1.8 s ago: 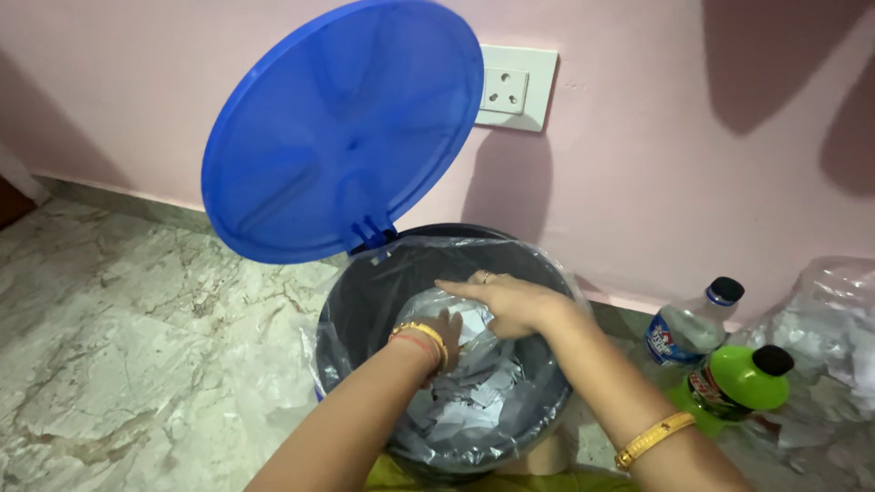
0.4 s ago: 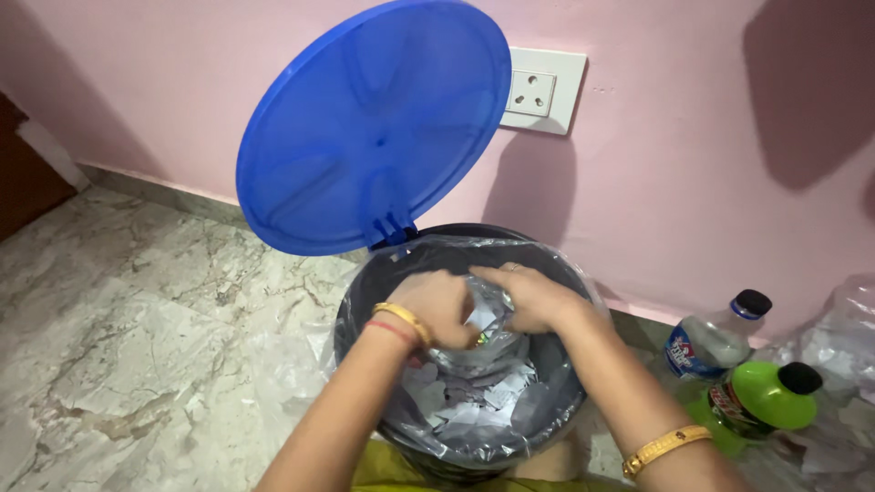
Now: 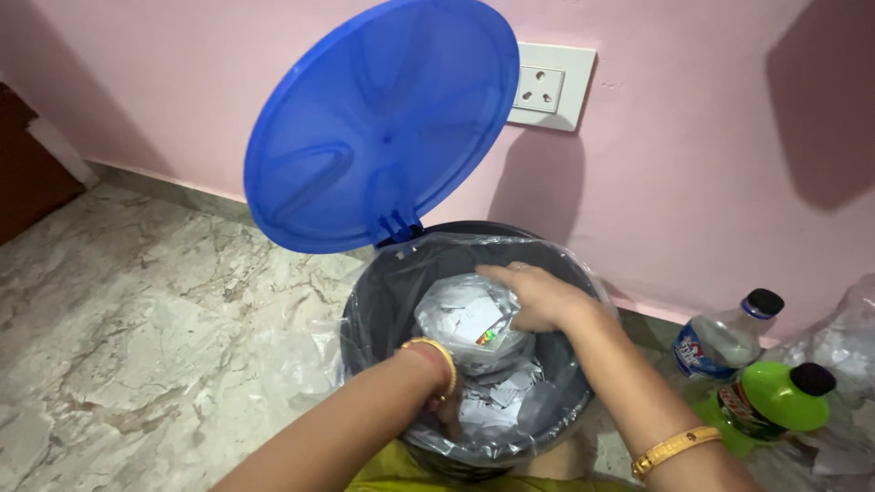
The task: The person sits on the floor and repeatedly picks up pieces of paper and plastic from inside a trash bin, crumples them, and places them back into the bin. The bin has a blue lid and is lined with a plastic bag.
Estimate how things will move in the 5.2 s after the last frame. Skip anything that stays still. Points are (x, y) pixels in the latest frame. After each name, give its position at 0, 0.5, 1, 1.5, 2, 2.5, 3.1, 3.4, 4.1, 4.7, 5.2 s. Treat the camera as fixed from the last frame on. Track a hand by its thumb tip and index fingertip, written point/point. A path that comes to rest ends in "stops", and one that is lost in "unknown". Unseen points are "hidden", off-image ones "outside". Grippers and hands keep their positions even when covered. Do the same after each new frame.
small handful of torn white paper: hidden (481, 411) (496, 403) (495, 304) (491, 302) (491, 298) hidden hidden hidden hidden hidden
left hand: (451, 444)/(430, 420) (468, 414)/(478, 391) (489, 424)/(497, 412) (492, 310)/(501, 298) (472, 321)/(474, 300) (479, 311)/(481, 262) (472, 311)/(465, 269) (464, 312)/(453, 297) (494, 326)/(480, 322) (481, 339)/(505, 320) (495, 324)/(492, 310)
right hand: (517, 324)/(479, 267) (517, 324)/(476, 267) (518, 322)/(476, 269) (509, 317)/(489, 290) (518, 321)/(485, 267) (519, 318)/(490, 268) (523, 317)/(487, 264) (523, 319)/(482, 266) (518, 320)/(483, 264) (511, 325)/(481, 265) (520, 310)/(492, 257)

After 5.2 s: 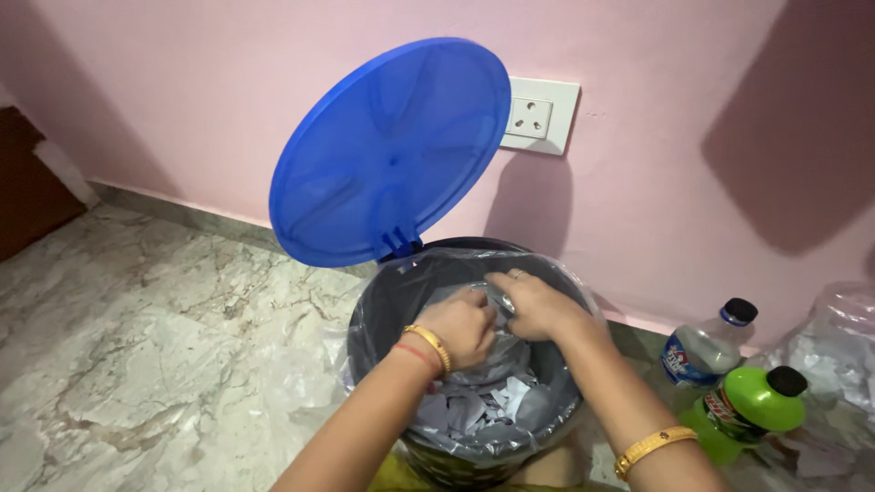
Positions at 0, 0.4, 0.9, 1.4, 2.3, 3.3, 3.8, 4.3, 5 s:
left hand: (490, 336)/(487, 322) (498, 391)/(479, 360) (498, 363)/(495, 319) (495, 401)/(496, 327) (490, 397)/(492, 321) (425, 295)/(428, 284) (442, 288)/(447, 281) (460, 281)/(451, 260) (480, 352)/(487, 314)
right hand: (514, 323)/(487, 272) (517, 320)/(486, 275) (514, 319)/(484, 274) (513, 317)/(477, 277) (510, 317)/(476, 277) (486, 299)/(488, 288) (494, 348)/(482, 343) (488, 340)/(500, 320) (500, 317)/(500, 273)

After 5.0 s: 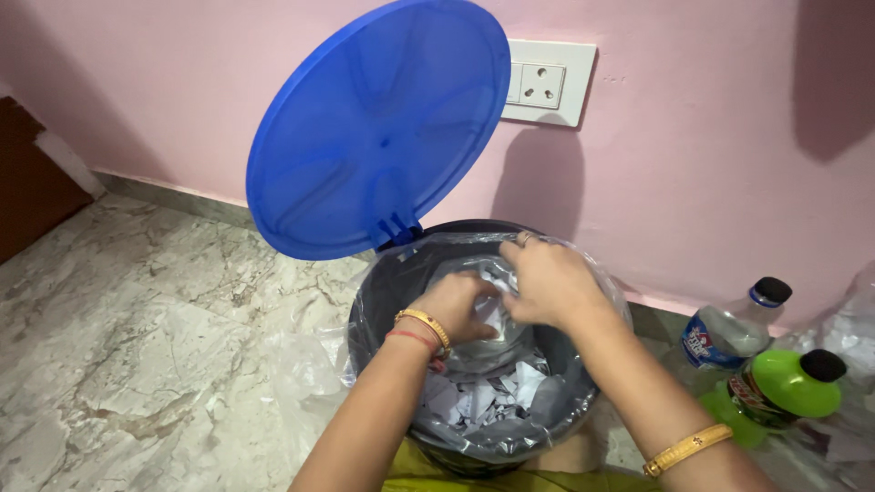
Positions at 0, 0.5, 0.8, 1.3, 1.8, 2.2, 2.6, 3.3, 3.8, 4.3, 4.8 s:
small clear plastic bag of paper scraps: (483, 317) (478, 314) (478, 317) (478, 316) (482, 316) (472, 313) (470, 314) (467, 313) (464, 314) (464, 303) (475, 331)
large handful of torn white paper: hidden hidden hidden hidden hidden hidden hidden (520, 384) (528, 375) (510, 383) (473, 299)
left hand: (490, 336)/(497, 297) (479, 326)/(487, 310) (485, 324)/(492, 309) (478, 335)/(492, 335) (482, 356)/(466, 352) (473, 430)/(493, 390) (452, 442)/(512, 412) (493, 409)/(538, 379) (527, 385)/(519, 385) (513, 379)/(541, 359) (469, 288)/(476, 264)
right hand: (510, 300)/(509, 253) (514, 298)/(493, 261) (511, 294)/(500, 261) (511, 302)/(497, 261) (513, 305)/(497, 260) (510, 305)/(495, 260) (512, 306)/(496, 260) (514, 304)/(495, 259) (513, 301)/(493, 258) (511, 299)/(494, 257) (493, 295)/(498, 258)

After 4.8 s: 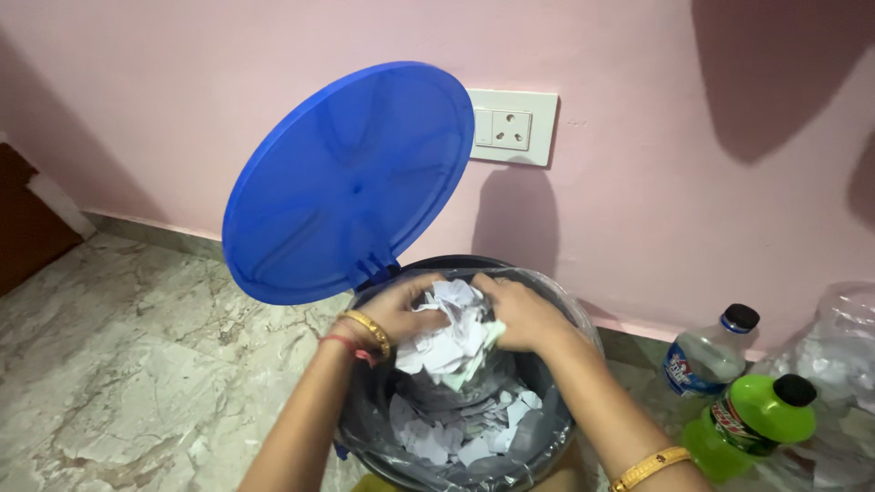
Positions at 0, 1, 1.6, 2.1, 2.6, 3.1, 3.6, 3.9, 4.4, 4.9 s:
left hand: (446, 321)/(454, 297) (447, 319)/(440, 287) (469, 346)/(461, 334) (444, 332)/(428, 309) (450, 320)/(444, 313) (466, 355)/(457, 362) (445, 349)/(455, 338) (457, 344)/(464, 343) (453, 341)/(436, 349) (451, 338)/(457, 333)
right hand: (472, 327)/(476, 290) (487, 333)/(476, 289) stops

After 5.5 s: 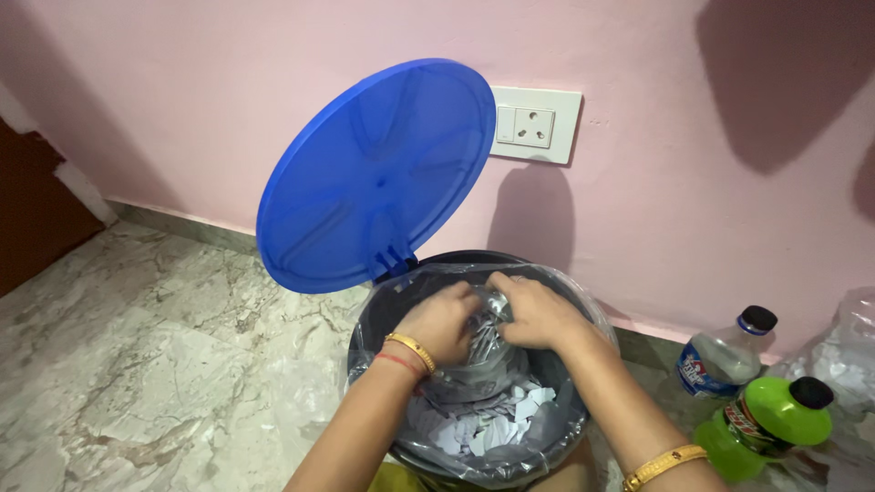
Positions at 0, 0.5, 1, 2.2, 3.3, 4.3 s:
small clear plastic bag of paper scraps: (480, 350) (478, 351) (477, 348) (481, 350) (500, 347) (489, 360)
left hand: (467, 331)/(478, 313) (476, 331)/(475, 318) (480, 355)/(474, 359) (451, 336)/(433, 281) (494, 343)/(491, 325) (489, 402)/(504, 368)
right hand: (505, 329)/(493, 290) (495, 334)/(493, 288) (505, 328)/(491, 289) (503, 326)/(498, 274) (492, 292)/(499, 285) (501, 319)/(494, 310)

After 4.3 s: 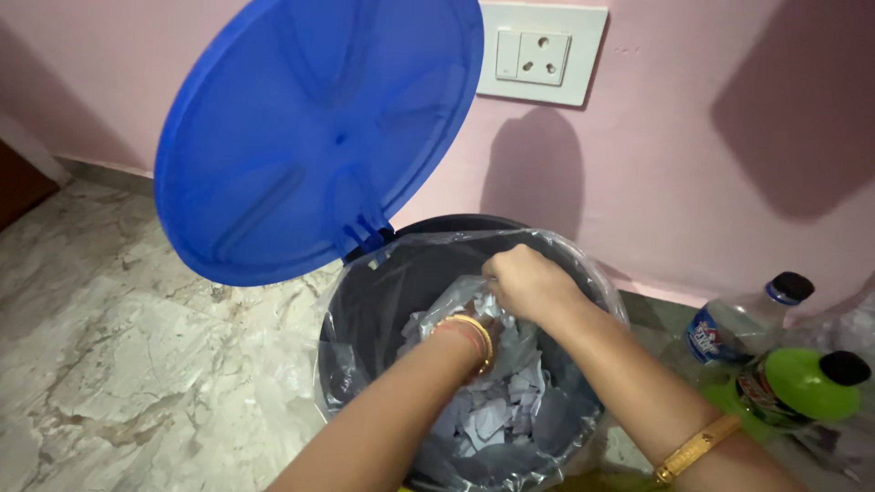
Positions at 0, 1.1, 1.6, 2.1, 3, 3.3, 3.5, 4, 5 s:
left hand: (481, 374)/(497, 337) (489, 344)/(501, 304) (494, 341)/(496, 298) (494, 341)/(499, 301) (474, 348)/(493, 304) (473, 358)/(451, 344) (477, 405)/(448, 353) (447, 410)/(466, 329) (478, 375)/(488, 303)
right hand: (494, 289)/(486, 278) (484, 275)/(486, 268) (491, 270)/(487, 266) (486, 271)/(489, 266) (503, 314)/(485, 269) (518, 293)/(481, 264) (517, 293)/(482, 266) (511, 297)/(481, 273) (498, 298)/(491, 255)

